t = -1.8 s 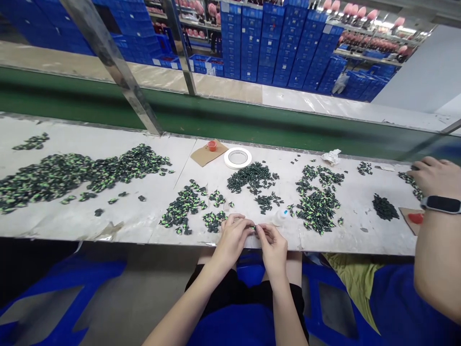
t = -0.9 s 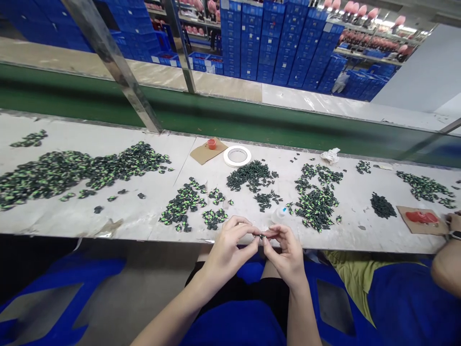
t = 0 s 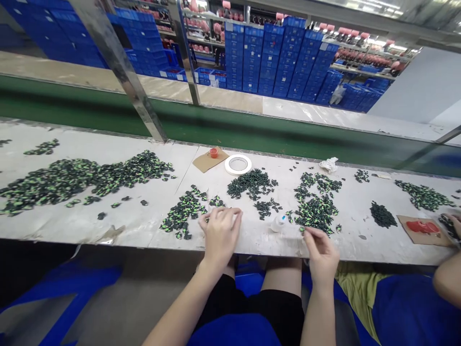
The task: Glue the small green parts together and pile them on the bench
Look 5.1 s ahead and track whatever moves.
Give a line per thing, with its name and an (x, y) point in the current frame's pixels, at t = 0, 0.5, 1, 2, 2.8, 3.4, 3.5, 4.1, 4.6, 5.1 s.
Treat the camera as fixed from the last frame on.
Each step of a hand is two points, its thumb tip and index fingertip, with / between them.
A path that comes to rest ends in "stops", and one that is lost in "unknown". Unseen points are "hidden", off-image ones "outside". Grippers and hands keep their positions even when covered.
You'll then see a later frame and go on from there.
small glue bottle with blue nozzle: (278, 224) (278, 224) (286, 233) (275, 234) (260, 219) (250, 220) stops
small green and black part: hidden hidden (251, 232) (251, 232) (247, 233) (232, 234) (235, 235) (247, 237) (244, 238) (245, 242)
left hand: (242, 215)/(243, 216) (234, 210)/(236, 212) (247, 233)/(252, 227) (247, 233)/(248, 233) (242, 233)/(247, 235) (227, 237)/(231, 236) (228, 238)/(233, 237) (239, 238)/(246, 237) (238, 240)/(246, 238) (241, 242)/(246, 240)
right hand: (303, 230)/(302, 230) (275, 227)/(281, 223) (286, 235)/(284, 232) (275, 232)/(279, 245) (252, 226)/(264, 214) (261, 215)/(260, 218) (261, 212)/(258, 216) (250, 241)/(249, 236) (248, 243)/(245, 236) (249, 247)/(249, 233)

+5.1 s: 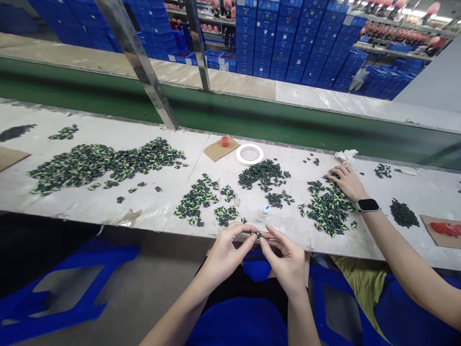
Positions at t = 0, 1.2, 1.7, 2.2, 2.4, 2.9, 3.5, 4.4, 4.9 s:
small glue bottle with blue nozzle: (264, 212) (264, 212) (264, 212) (281, 214) (287, 223) (283, 226) (283, 226) (271, 212) (264, 213)
small green and black part: (258, 235) (286, 225) hidden hidden hidden hidden hidden hidden hidden
small green and black part: hidden hidden hidden (246, 219) (256, 224) (257, 224) (258, 224) (256, 226) (248, 227)
left hand: (253, 235)/(259, 233) (252, 228)/(256, 219) (244, 219)/(249, 220) (242, 220)/(248, 214) (250, 223)/(257, 218) (253, 223)/(255, 222) (254, 223)/(256, 223) (250, 224)/(254, 226) (242, 228)/(246, 226)
right hand: (262, 240)/(263, 226) (289, 229)/(287, 225) (262, 220)/(272, 207) (271, 221)/(275, 216) (285, 226)/(287, 221) (283, 223)/(282, 232) (284, 224)/(284, 235) (263, 218)/(275, 205) (298, 203)/(294, 199)

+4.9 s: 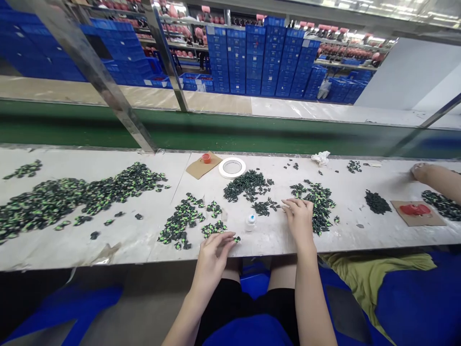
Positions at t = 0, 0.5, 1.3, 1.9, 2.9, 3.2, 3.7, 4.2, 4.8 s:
small glue bottle with blue nozzle: (251, 223) (251, 223) (251, 223) (251, 223) (251, 223) (251, 223) (251, 223) (257, 224) (286, 228)
small green and black part: (237, 239) (243, 239) (251, 239) (251, 243) (255, 250) (256, 253) hidden hidden hidden
left hand: (231, 241)/(235, 239) (239, 241)/(242, 239) (244, 241)/(251, 238) (248, 245)/(253, 242) (252, 251)/(255, 247) (254, 251)/(258, 252) (223, 228)/(225, 225) (225, 224)/(226, 228) (243, 233)/(249, 235)
right hand: (283, 206)/(279, 204) (279, 201)/(276, 202) (256, 240)/(250, 238) (256, 247)/(251, 246) (257, 253)/(258, 242) (256, 256)/(258, 242) (287, 221)/(298, 211) (248, 226)/(254, 220) (295, 225)/(288, 229)

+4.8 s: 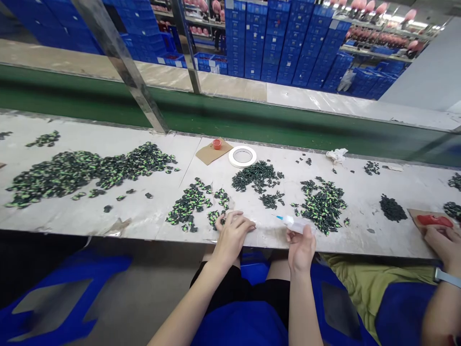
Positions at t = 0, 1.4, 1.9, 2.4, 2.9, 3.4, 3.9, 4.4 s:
small glue bottle with blue nozzle: (295, 225) (276, 230) (280, 220) (252, 215) stops
small green and black part: hidden (250, 227) (250, 229) (237, 231) (251, 233) (256, 232) (262, 236) (261, 241)
left hand: (250, 224)/(255, 227) (246, 227)/(248, 220) (246, 227)/(248, 228) (230, 234)/(235, 234) (245, 235)/(250, 233) (252, 235)/(257, 231) (258, 240)/(266, 237) (256, 244)/(264, 235)
right hand: (305, 223)/(296, 225) (276, 225)/(281, 237) (274, 224)/(284, 223) (275, 208)/(274, 200) (279, 209)/(278, 212) (259, 233)/(258, 234) (263, 241)/(266, 227) (264, 245)/(265, 235)

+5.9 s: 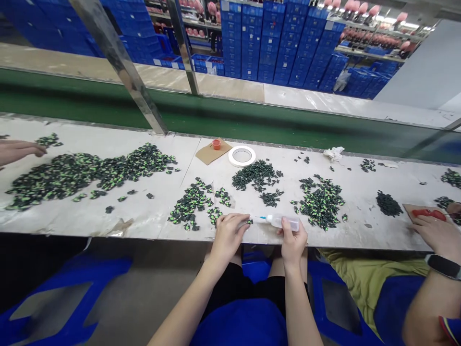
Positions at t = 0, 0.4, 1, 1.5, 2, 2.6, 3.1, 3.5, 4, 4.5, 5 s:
small glue bottle with blue nozzle: (282, 222) (276, 223) (274, 223) (282, 220) (256, 210) stops
small green and black part: (250, 221) (250, 222) (250, 222) (249, 222) (246, 226) (248, 229) (253, 227) (260, 227) (263, 229) (266, 231) (267, 232)
tiny dark green piece: hidden hidden hidden hidden hidden hidden (270, 211) (273, 224) (276, 229) (267, 231) hidden
left hand: (246, 224)/(250, 218) (248, 223)/(249, 219) (248, 223)/(249, 220) (246, 225)/(248, 220) (241, 227)/(246, 227) (242, 229)/(245, 229) (248, 230)/(254, 227) (255, 229)/(259, 226) (259, 232)/(263, 228) (261, 234)/(267, 231) (264, 234)/(268, 234)
right hand: (284, 216)/(283, 224) (277, 218)/(278, 228) (276, 217)/(278, 229) (280, 219)/(282, 225) (249, 217)/(255, 204) (275, 204)/(270, 204) (273, 208)/(274, 212) (275, 221)/(273, 218) (280, 227)/(276, 228) (269, 232)/(265, 233) (270, 237)/(266, 235)

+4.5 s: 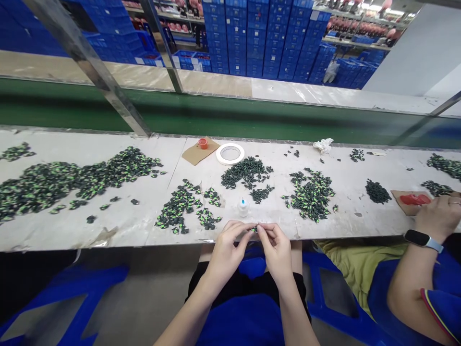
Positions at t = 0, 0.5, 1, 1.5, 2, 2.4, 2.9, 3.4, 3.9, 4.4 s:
small green and black part: (256, 228) (257, 229) (260, 233) (263, 233) (263, 236) (292, 223) hidden hidden hidden hidden
left hand: (251, 231)/(258, 227) (253, 231)/(258, 230) (256, 235)/(259, 235) (258, 235)/(267, 232) (258, 232)/(265, 234) (275, 227)/(282, 221) (290, 201)/(295, 204) (295, 202)/(298, 204) (296, 204)/(298, 206) (289, 203)/(293, 204)
right hand: (259, 228)/(256, 229) (260, 233)/(257, 231) (263, 236)/(264, 228) (264, 237)/(266, 223) (263, 237)/(267, 225) (294, 226)/(295, 221) (321, 217)/(324, 209) (315, 218)/(314, 212) (311, 205)/(306, 207) (314, 204)/(308, 205)

